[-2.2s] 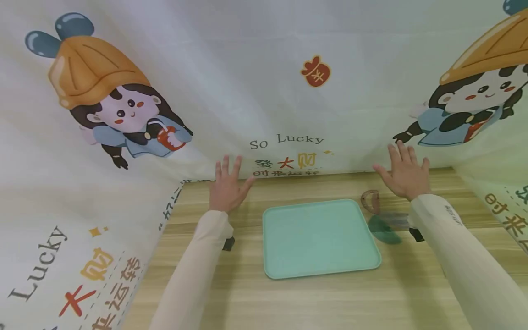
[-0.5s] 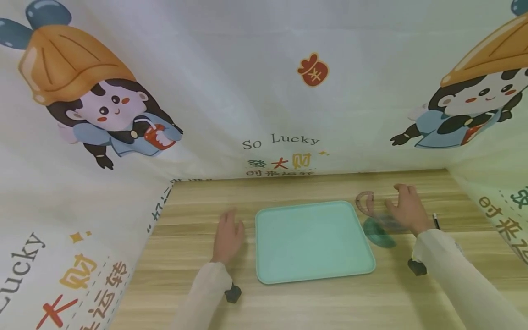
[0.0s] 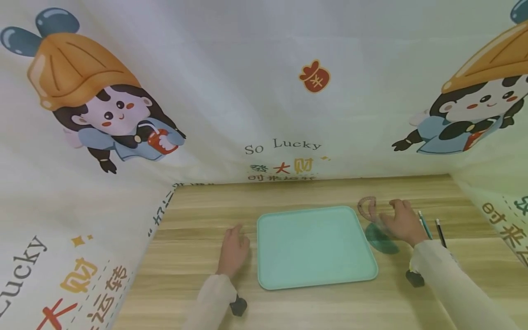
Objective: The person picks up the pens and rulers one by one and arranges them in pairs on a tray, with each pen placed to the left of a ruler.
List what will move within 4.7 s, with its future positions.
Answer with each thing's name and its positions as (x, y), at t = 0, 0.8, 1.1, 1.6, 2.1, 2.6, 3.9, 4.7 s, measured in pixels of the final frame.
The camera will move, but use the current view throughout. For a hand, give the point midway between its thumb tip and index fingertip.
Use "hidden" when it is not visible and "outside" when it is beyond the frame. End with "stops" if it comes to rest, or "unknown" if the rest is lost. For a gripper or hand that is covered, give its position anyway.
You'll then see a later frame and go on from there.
left hand: (239, 225) (244, 237) (246, 238) (249, 239) (251, 240) (250, 240) (251, 245) (252, 245)
right hand: (370, 205) (365, 219) (365, 223) (365, 225) (364, 227) (362, 230) (360, 231) (369, 230)

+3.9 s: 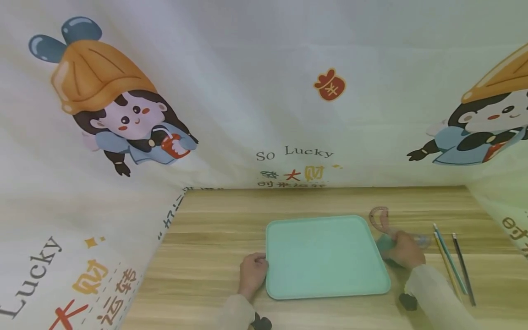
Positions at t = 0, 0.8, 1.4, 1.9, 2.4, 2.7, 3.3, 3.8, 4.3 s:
teal translucent protractor: (386, 246) (393, 254) (392, 247) (375, 243) (356, 248) (338, 252) (315, 261) (298, 258) (286, 256)
right hand: (372, 241) (381, 240) (379, 233) (364, 229) (347, 233) (332, 239) (310, 247) (296, 244) (284, 242)

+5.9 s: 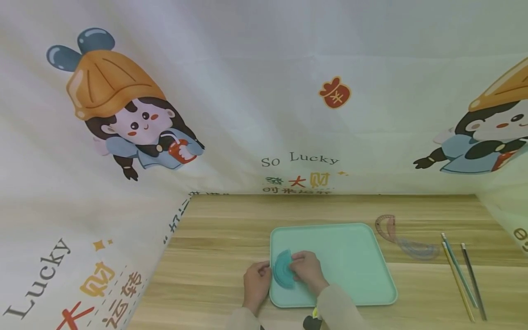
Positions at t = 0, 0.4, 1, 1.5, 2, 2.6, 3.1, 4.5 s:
right hand: (283, 256) (284, 257) (284, 257) (287, 257) (302, 256) (317, 253) (328, 254) (380, 259)

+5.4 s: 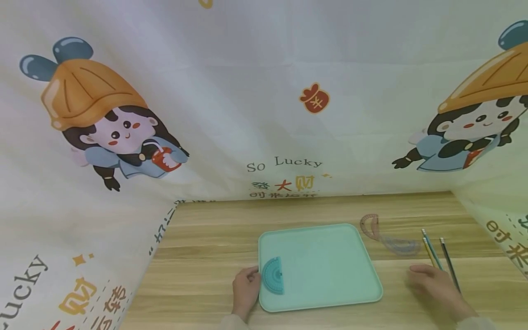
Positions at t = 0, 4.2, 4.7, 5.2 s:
yellow pencil: (431, 257) (426, 274) (419, 273) (411, 269)
right hand: (393, 262) (412, 286) (405, 281) (401, 277)

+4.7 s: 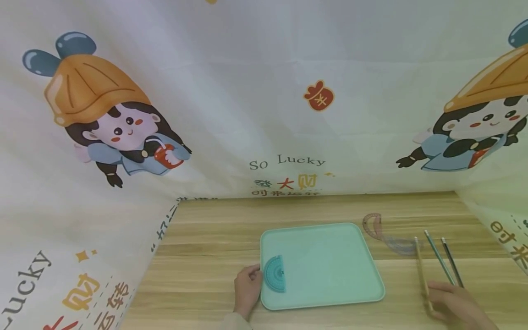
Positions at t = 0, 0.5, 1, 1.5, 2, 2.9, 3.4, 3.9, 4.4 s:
yellow pencil: (423, 273) (416, 269) (401, 269) (392, 269) (375, 267) (355, 265) (344, 262) (335, 260) (324, 258)
right hand: (408, 281) (403, 277) (389, 279) (381, 279) (368, 277) (348, 274) (336, 271) (326, 268) (317, 266)

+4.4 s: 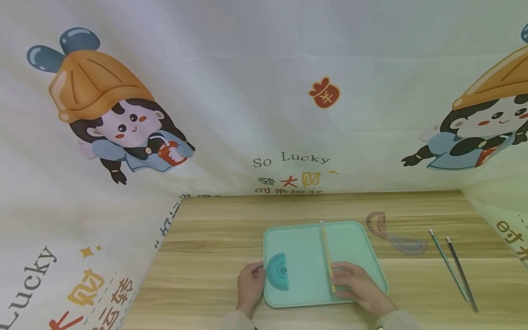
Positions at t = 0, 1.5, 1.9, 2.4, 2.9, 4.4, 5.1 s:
yellow pencil: (328, 257) (306, 260) (302, 260) (299, 261) (294, 262) stops
right hand: (320, 265) (298, 269) (295, 269) (292, 269) (288, 271) stops

